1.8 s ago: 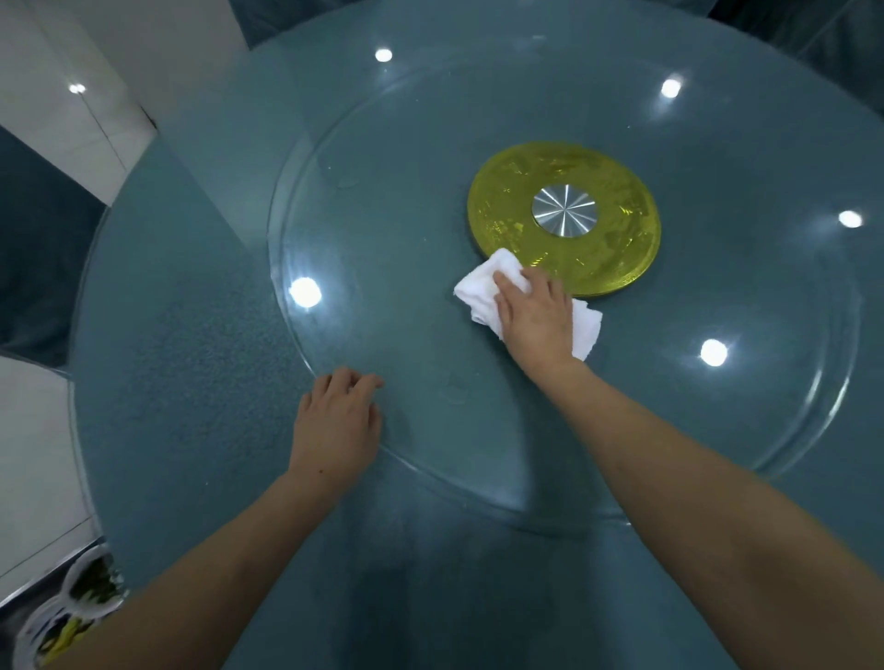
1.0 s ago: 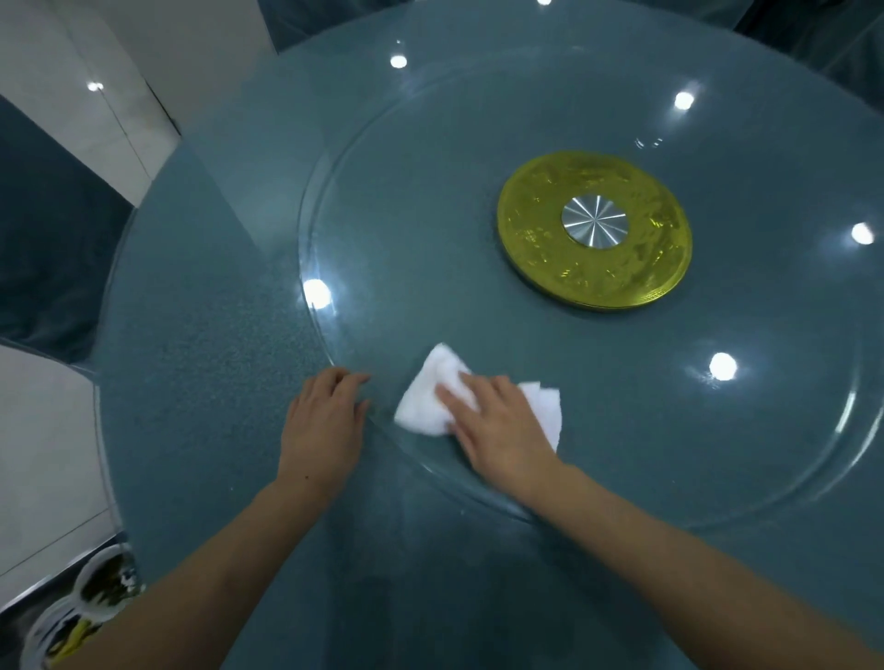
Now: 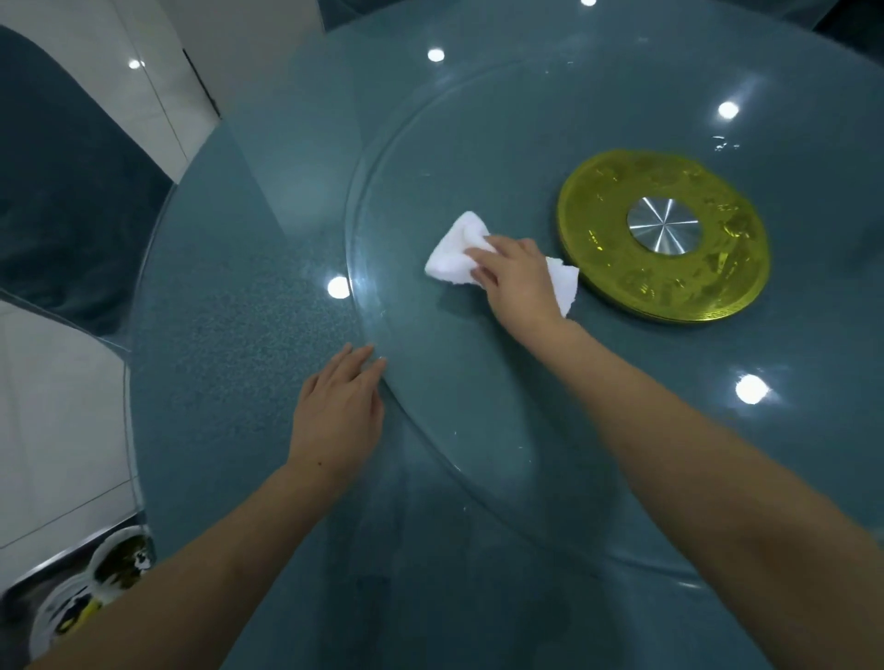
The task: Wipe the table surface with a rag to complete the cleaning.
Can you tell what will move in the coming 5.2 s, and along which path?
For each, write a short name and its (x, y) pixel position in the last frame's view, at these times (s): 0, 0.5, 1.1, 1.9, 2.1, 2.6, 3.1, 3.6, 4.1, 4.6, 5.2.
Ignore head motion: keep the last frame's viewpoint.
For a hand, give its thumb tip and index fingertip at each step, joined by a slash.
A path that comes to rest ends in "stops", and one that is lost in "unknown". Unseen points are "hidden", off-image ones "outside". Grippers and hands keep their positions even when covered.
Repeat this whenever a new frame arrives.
white rag: (490, 263) (477, 235) (395, 230) (473, 266) (558, 220) (497, 207) (487, 363) (484, 361) (582, 312) (607, 325) (624, 303)
glass turntable with gold center: (664, 225) (656, 225) (640, 220) (635, 214) (643, 216) (644, 214) (641, 214) (657, 224) (677, 239) (683, 242) (679, 233)
left hand: (370, 392)/(377, 362) (364, 379)/(370, 352) (381, 365)/(359, 325) (397, 363)/(357, 307) (400, 361)/(359, 307) (407, 373)/(363, 318) (407, 380)/(366, 326) (405, 380)/(367, 329) (442, 419)/(415, 363) (491, 432)/(470, 376) (453, 400)/(456, 362)
right hand: (478, 267)/(473, 257) (462, 230)/(457, 221) (378, 233)/(370, 225) (462, 267)/(455, 253) (551, 213)/(551, 202) (488, 196)/(487, 178) (476, 370)/(454, 365) (476, 365)/(457, 354) (572, 298)/(570, 281) (602, 315)/(598, 297) (621, 295)/(613, 274)

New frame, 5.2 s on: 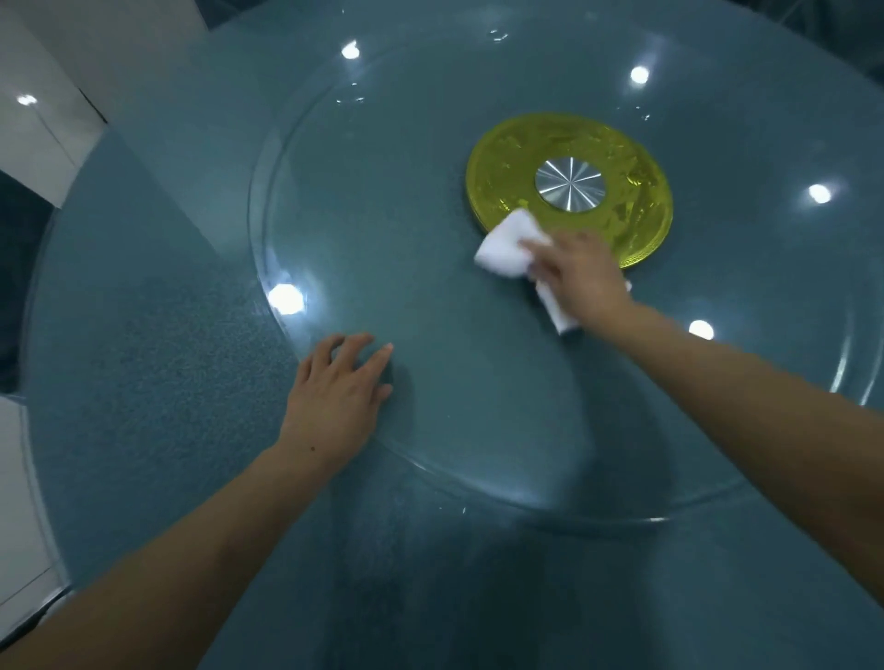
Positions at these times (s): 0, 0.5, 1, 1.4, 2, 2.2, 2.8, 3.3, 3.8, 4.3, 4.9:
white rag: (539, 263) (500, 391) (476, 429) (424, 247) (578, 241) (541, 396) (554, 272) (551, 243) (480, 470) (541, 320) (559, 238)
left hand: (385, 387)/(383, 348) (378, 370)/(381, 347) (335, 376)/(340, 354) (304, 391)/(315, 365) (470, 395)/(447, 342) (470, 403)/(448, 346) (419, 358)/(433, 325) (387, 346)/(401, 309) (356, 338)/(394, 304) (434, 353)/(424, 314) (475, 344)/(457, 295)
right hand: (534, 255)/(524, 236) (500, 381)/(478, 367) (475, 440)/(452, 423) (411, 249)/(406, 237) (571, 238)/(565, 223) (541, 408)/(524, 387) (549, 274)/(538, 259) (545, 232)/(540, 220) (477, 470)/(453, 458) (540, 331)/(530, 312) (551, 235)/(548, 205)

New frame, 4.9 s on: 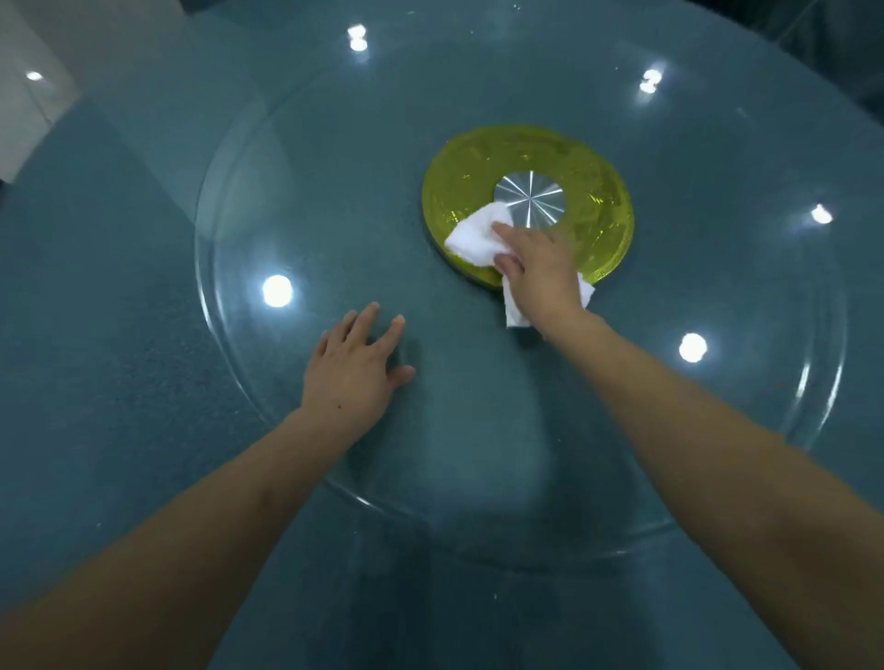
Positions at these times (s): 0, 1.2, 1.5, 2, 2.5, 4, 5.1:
white rag: (508, 257) (538, 244) (497, 447) (538, 243) (512, 290) (555, 380) (544, 261)
left hand: (410, 363)/(397, 311) (431, 370)/(407, 320) (410, 356)/(392, 309) (434, 378)/(404, 316) (391, 343)/(376, 286) (461, 373)/(435, 315) (456, 349)/(425, 290)
right hand: (499, 254)/(499, 223) (537, 235)/(537, 210) (496, 443)/(480, 415) (533, 233)/(533, 210) (516, 284)/(506, 261) (556, 377)/(539, 353) (545, 249)/(533, 233)

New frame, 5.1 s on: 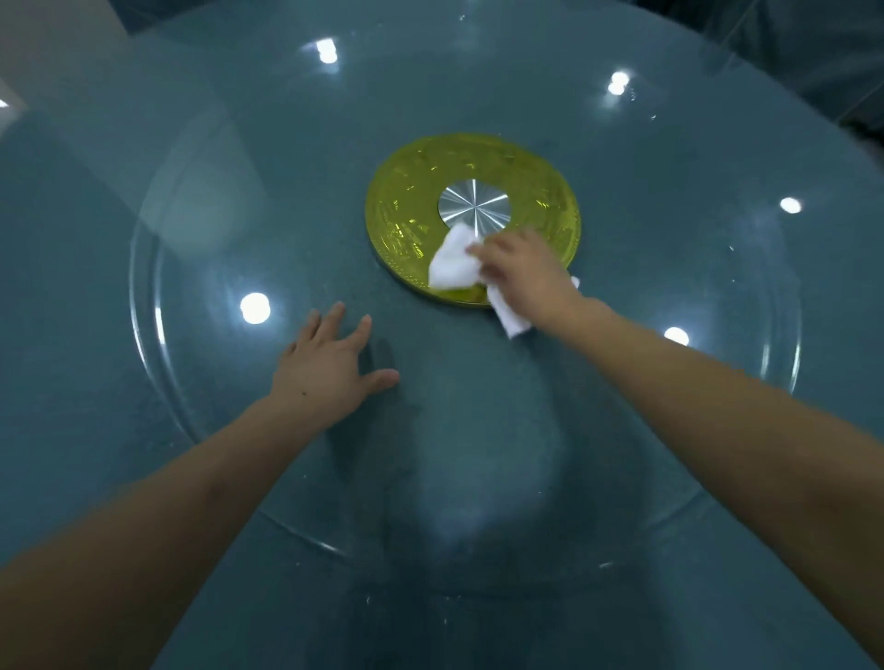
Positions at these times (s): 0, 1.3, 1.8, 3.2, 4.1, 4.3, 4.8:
white rag: (486, 273) (528, 311) (533, 562) (319, 468) (487, 435) (462, 390) (429, 409)
glass turntable with gold center: (474, 209) (474, 212) (474, 221) (453, 226) (472, 218) stops
left hand: (396, 369)/(365, 309) (408, 374)/(370, 304) (377, 379)/(367, 329) (210, 414)/(252, 377) (363, 418)/(341, 362) (336, 409)/(334, 363) (325, 400)/(326, 353)
right hand: (485, 262)/(474, 245) (533, 305)/(521, 286) (536, 543)/(517, 511) (316, 472)/(263, 453) (496, 428)/(467, 407) (457, 397)/(436, 373) (436, 394)/(413, 375)

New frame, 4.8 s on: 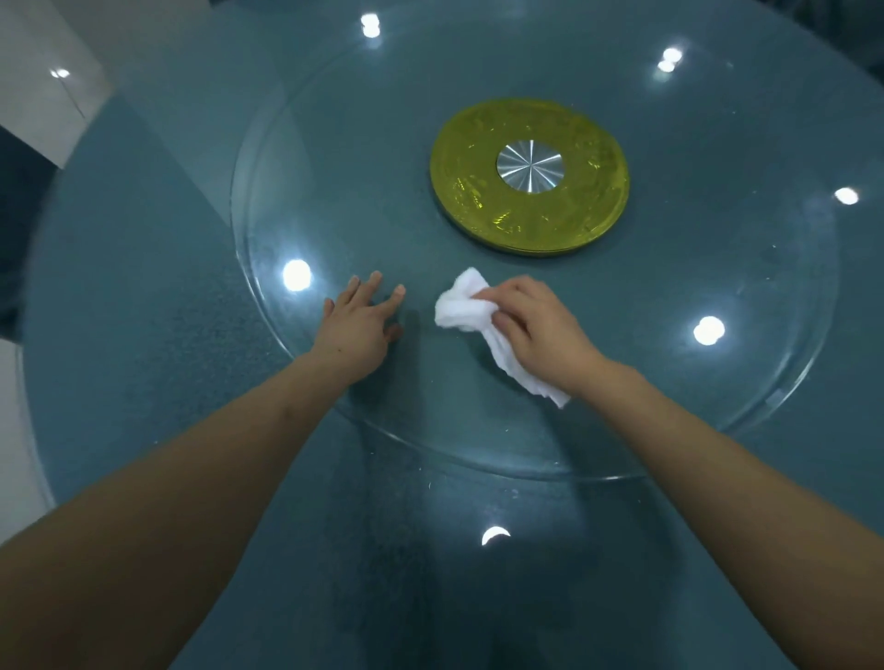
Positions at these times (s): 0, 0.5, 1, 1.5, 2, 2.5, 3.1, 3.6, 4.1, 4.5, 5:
white rag: (490, 327) (488, 307) (496, 442) (533, 261) (497, 270) (515, 447) (537, 462) (534, 446) (512, 398) (534, 406) (580, 344)
left hand: (395, 323)/(396, 284) (394, 321)/(397, 282) (393, 321)/(396, 284) (393, 346)/(385, 300) (384, 343)/(373, 298) (372, 337)/(370, 300) (426, 412)/(416, 365) (432, 410)/(425, 364) (395, 390)/(399, 348) (391, 392)/(396, 346) (419, 403)/(409, 355)
right hand: (498, 314)/(478, 298) (460, 305)/(470, 296) (472, 451)/(453, 433) (517, 238)/(513, 222) (480, 257)/(472, 240) (501, 452)/(477, 436) (520, 460)/(500, 444) (516, 444)/(501, 426) (493, 391)/(481, 375) (522, 395)/(510, 373) (568, 330)/(565, 308)

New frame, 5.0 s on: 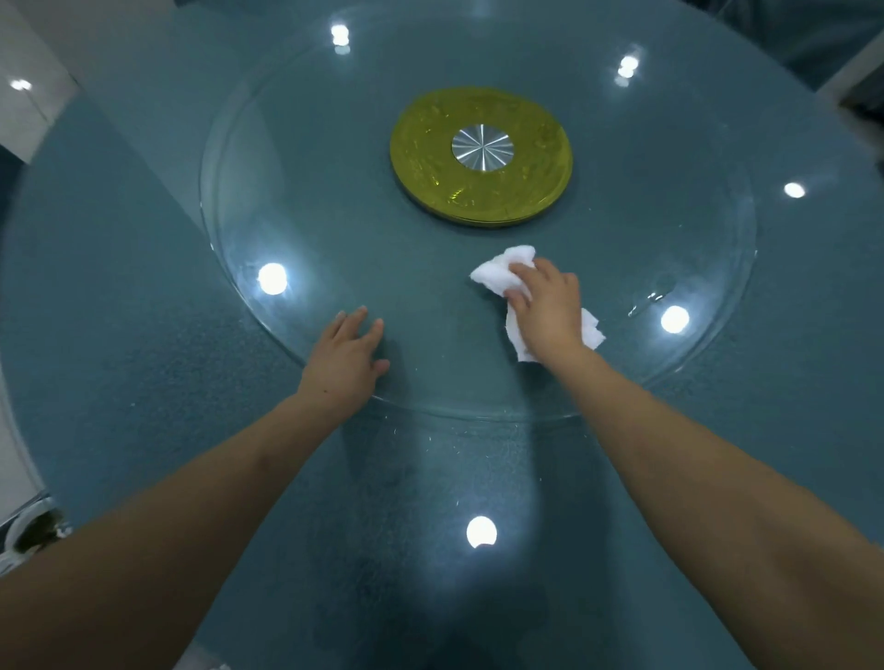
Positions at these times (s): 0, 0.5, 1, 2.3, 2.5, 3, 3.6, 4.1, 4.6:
white rag: (528, 298) (477, 362) (479, 426) (522, 353) (558, 327) (544, 331) (531, 319) (502, 382) (492, 366)
left hand: (384, 356)/(374, 315) (345, 339)/(360, 311) (351, 341)/(357, 320) (424, 333)/(418, 302) (444, 324)/(433, 289) (429, 301)/(415, 268) (413, 310)/(410, 274) (410, 309)/(403, 276) (423, 336)/(400, 297)
right hand: (516, 285)/(514, 267) (470, 351)/(455, 333) (468, 415)/(449, 403) (518, 348)/(509, 324) (566, 316)/(557, 297) (551, 326)/(538, 304) (533, 305)/(516, 290) (502, 378)/(475, 369) (490, 370)/(471, 350)

